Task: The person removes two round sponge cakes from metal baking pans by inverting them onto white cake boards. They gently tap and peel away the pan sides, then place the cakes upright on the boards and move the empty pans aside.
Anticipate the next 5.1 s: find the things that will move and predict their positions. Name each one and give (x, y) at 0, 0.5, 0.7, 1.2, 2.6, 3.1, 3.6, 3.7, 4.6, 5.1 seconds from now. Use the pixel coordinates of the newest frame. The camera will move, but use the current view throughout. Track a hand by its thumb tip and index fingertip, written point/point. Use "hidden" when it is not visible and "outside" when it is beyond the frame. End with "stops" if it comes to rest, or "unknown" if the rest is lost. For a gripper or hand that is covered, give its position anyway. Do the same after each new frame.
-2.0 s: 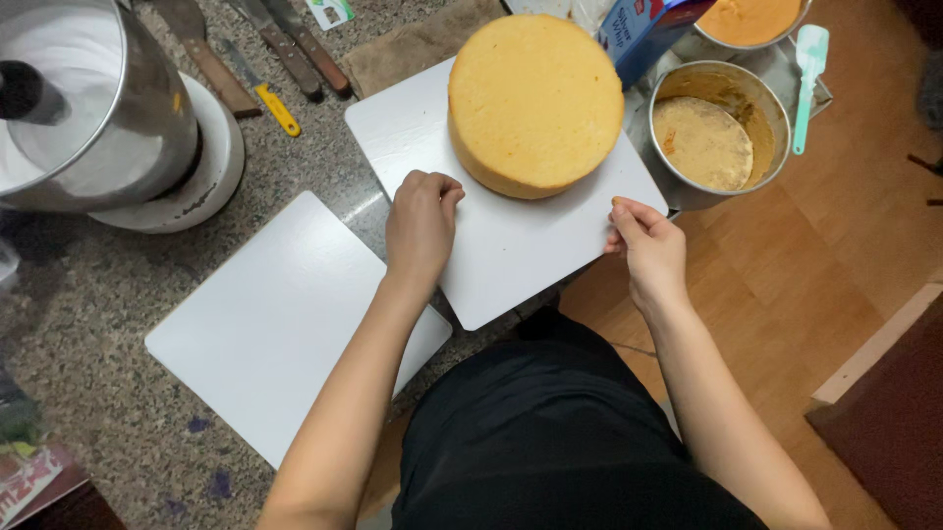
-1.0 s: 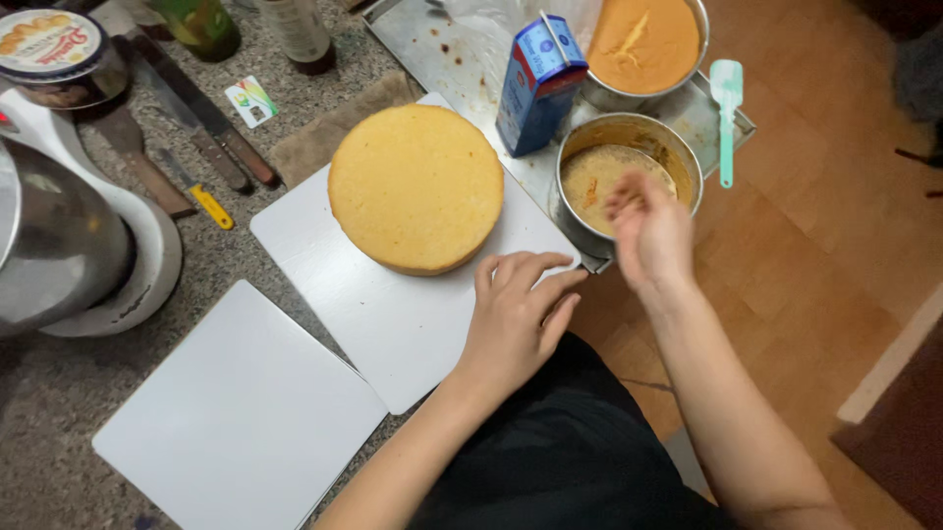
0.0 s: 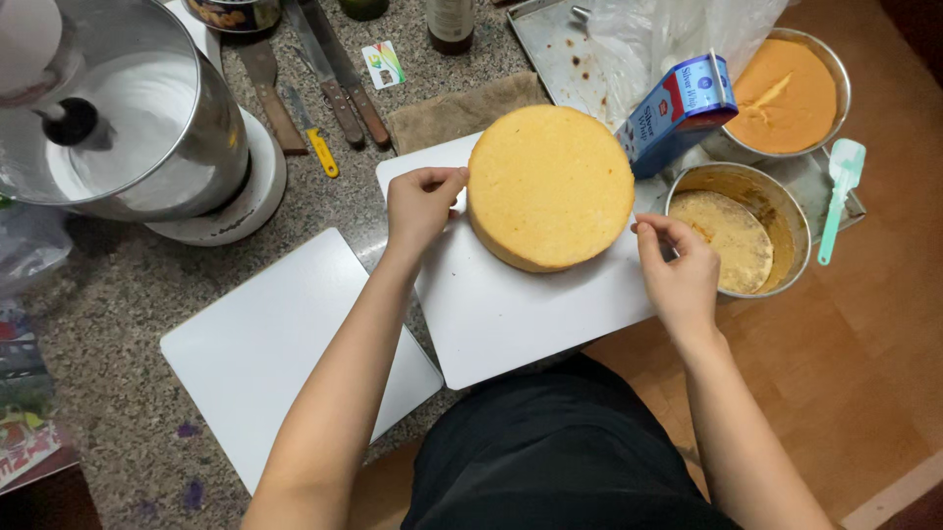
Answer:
left hand: (463, 171)/(461, 178) (476, 143)/(474, 148) (468, 137)/(468, 147) (476, 145)/(475, 150) (746, 216)/(747, 202) (787, 243)/(825, 199) (662, 235)/(658, 207) (560, 234)/(543, 209) (450, 231)/(461, 225) (509, 174)/(511, 193)
right hand: (645, 227)/(643, 218) (648, 232)/(648, 224) (648, 231)/(647, 223) (644, 229)/(644, 220) (724, 246)/(724, 237) (843, 251)/(827, 250) (708, 201)/(695, 196) (675, 184)/(671, 174) (750, 218)/(747, 222) (635, 156)/(616, 165)

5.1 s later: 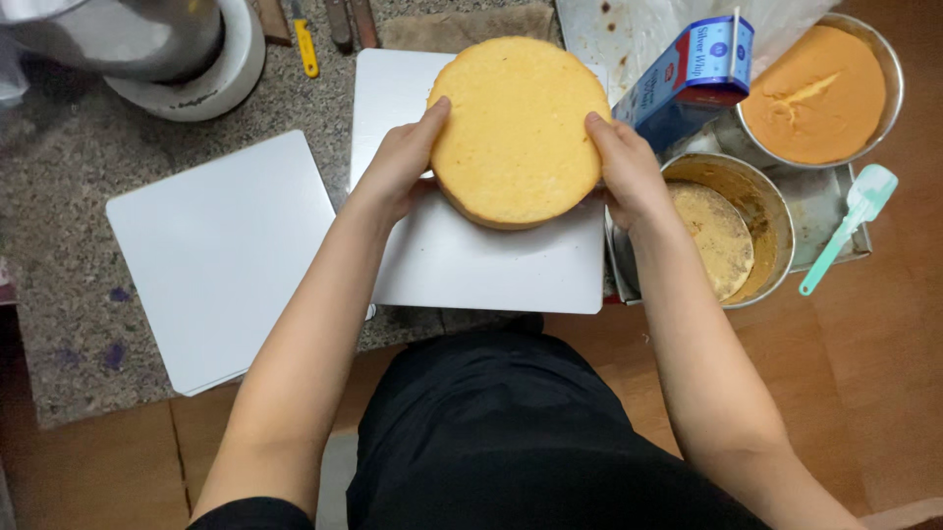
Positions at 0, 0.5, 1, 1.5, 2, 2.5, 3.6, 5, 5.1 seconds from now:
yellow round sponge cake: (517, 131) (503, 144) (502, 146) (497, 151) (495, 150) (492, 148) (504, 159) stops
white square cake board: (480, 181) (480, 181) (480, 181) (480, 181) (480, 181) (480, 181) (494, 184) (509, 203) (509, 203)
left hand: (444, 103)/(455, 129) (437, 141)/(438, 143) (437, 149)/(432, 143) (434, 159)/(430, 154) (434, 160)/(428, 159) (435, 161)/(427, 161) (411, 197)/(402, 154) (604, 348)/(605, 289) (625, 431)/(632, 410)
right hand: (593, 116)/(579, 126) (580, 125)/(568, 121) (575, 127)/(561, 124) (571, 124)/(561, 119) (567, 117)/(550, 118) (565, 116)/(549, 120) (610, 193)/(625, 154) (681, 356)/(643, 349) (716, 332)/(675, 322)

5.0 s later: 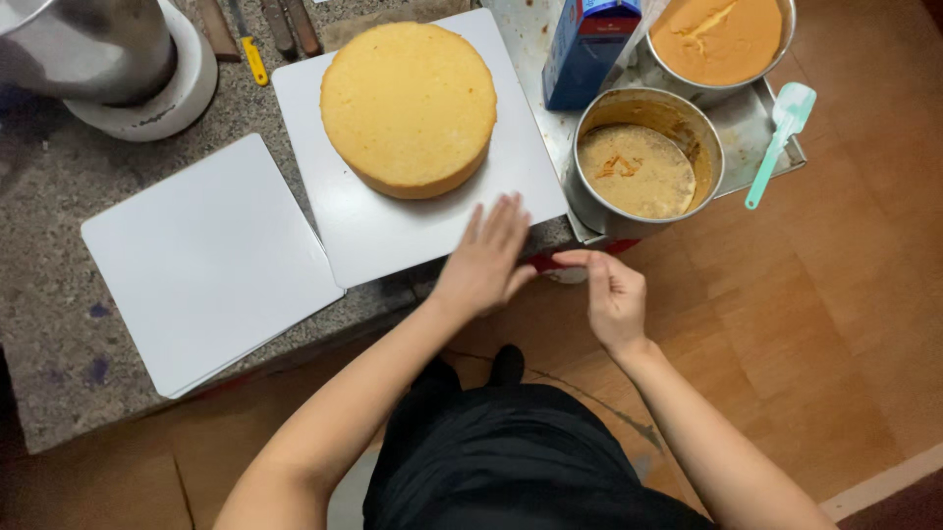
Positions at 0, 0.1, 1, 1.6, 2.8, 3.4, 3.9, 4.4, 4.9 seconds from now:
yellow round sponge cake: (408, 106) (408, 106) (408, 106) (399, 120) (400, 124) (410, 121) (428, 121) (424, 111) (406, 103)
white square cake board: (415, 144) (415, 144) (428, 148) (405, 154) (395, 149) (404, 147) (412, 149) stops
left hand: (534, 272)/(524, 214) (566, 348)/(576, 332) (419, 298)/(418, 263) (268, 252)/(264, 234) (307, 285)/(358, 251) (296, 261)/(304, 231) (432, 313)/(425, 271) (331, 266)/(321, 231) (362, 237)/(350, 203)
right hand: (591, 255)/(562, 259) (623, 229)/(591, 232) (460, 342)/(442, 321) (451, 223)/(488, 182) (401, 270)/(444, 223) (370, 350)/(370, 335) (456, 257)/(473, 226) (435, 257)/(446, 224) (427, 228)/(432, 219)

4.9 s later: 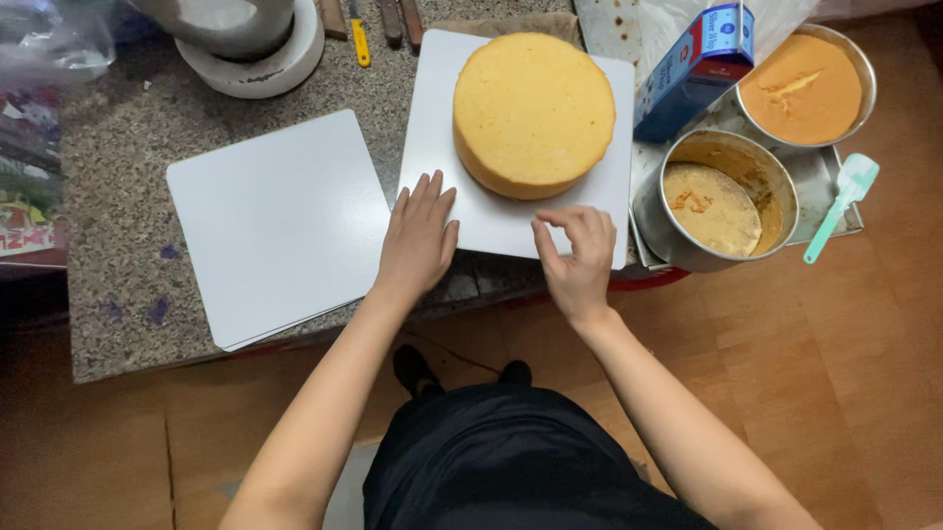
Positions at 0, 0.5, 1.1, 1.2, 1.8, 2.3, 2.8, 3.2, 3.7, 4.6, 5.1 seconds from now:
left hand: (455, 223)/(450, 188) (465, 236)/(452, 198) (463, 233)/(452, 194) (460, 232)/(450, 193) (429, 172)/(421, 151) (442, 87)/(437, 115) (479, 100)/(473, 119) (479, 109)/(472, 124) (495, 118)/(453, 64) (526, 147)/(493, 96) (524, 145)/(492, 93)
right hand: (535, 225)/(542, 218) (488, 181)/(497, 165) (507, 177)/(517, 170) (521, 169)/(531, 166) (734, 187)/(746, 181) (647, 120)/(623, 129) (596, 97)/(579, 103) (592, 104)/(581, 109) (586, 63)/(590, 60) (504, 45)/(506, 38) (508, 30)/(514, 22)

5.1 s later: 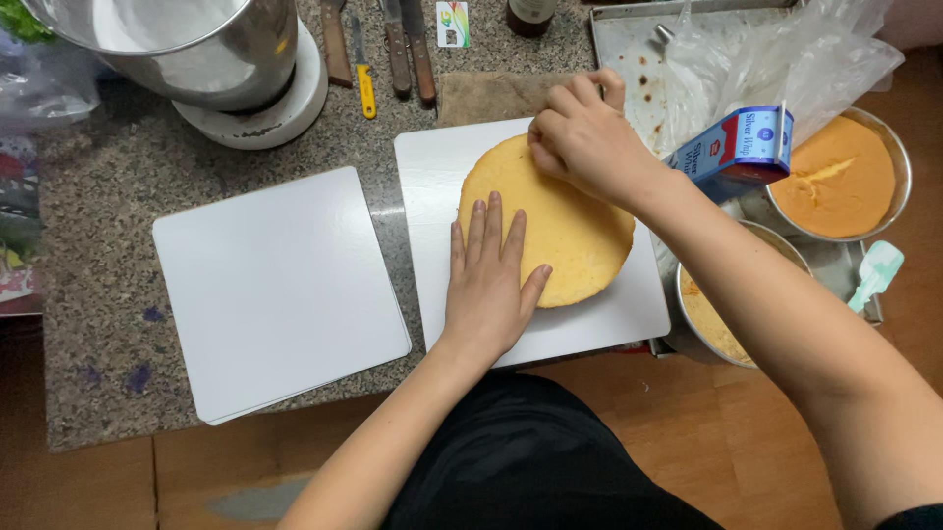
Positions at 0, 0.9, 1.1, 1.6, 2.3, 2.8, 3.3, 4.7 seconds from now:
round metal baking pan: (832, 177) (832, 177) (832, 177) (832, 177) (832, 177) (832, 177) (832, 177) (725, 333)
golden-brown sponge cake with cracked top: (832, 177) (832, 177) (832, 177) (832, 177) (832, 177) (832, 177) (832, 177) (723, 332)
left hand: (546, 270)/(516, 212) (542, 272)/(515, 215) (541, 273)/(513, 216) (569, 279)/(564, 234) (762, 353)/(787, 317) (743, 340)/(729, 287) (739, 344)/(721, 288) (673, 399)/(639, 339)
right hand: (537, 145)/(544, 137) (530, 158)/(534, 144) (533, 152)/(537, 142) (759, 242)/(755, 240) (763, 319)/(759, 324) (791, 328)/(782, 323) (774, 339)/(780, 312) (868, 367)/(829, 348)

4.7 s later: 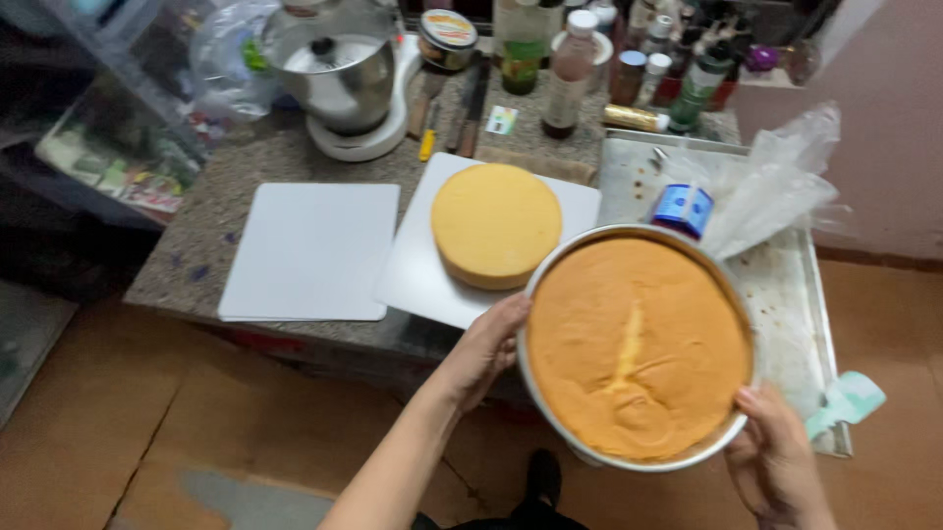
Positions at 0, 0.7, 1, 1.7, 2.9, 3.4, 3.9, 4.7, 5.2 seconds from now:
round metal baking pan: (638, 347) (243, 317) (230, 254) (268, 186) (280, 202) (281, 180) (276, 167) (291, 204) (279, 202)
golden-brown sponge cake with cracked top: (638, 347) (246, 319) (233, 256) (271, 189) (282, 205) (284, 181) (280, 165) (308, 201) (295, 201)
left hand: (521, 304)/(537, 297) (92, 341)/(166, 312) (85, 258)/(160, 244) (129, 149)/(205, 158) (158, 154)/(233, 171) (129, 131)/(226, 148) (173, 160)/(226, 165) (179, 171)/(230, 186) (166, 174)/(222, 188)
right hand: (746, 389)/(728, 380) (279, 281)/(274, 283) (272, 214)/(269, 220) (301, 167)/(298, 168) (277, 191)/(305, 182) (284, 162)/(301, 159) (257, 165)/(285, 174) (327, 184)/(315, 184) (312, 187)/(301, 183)

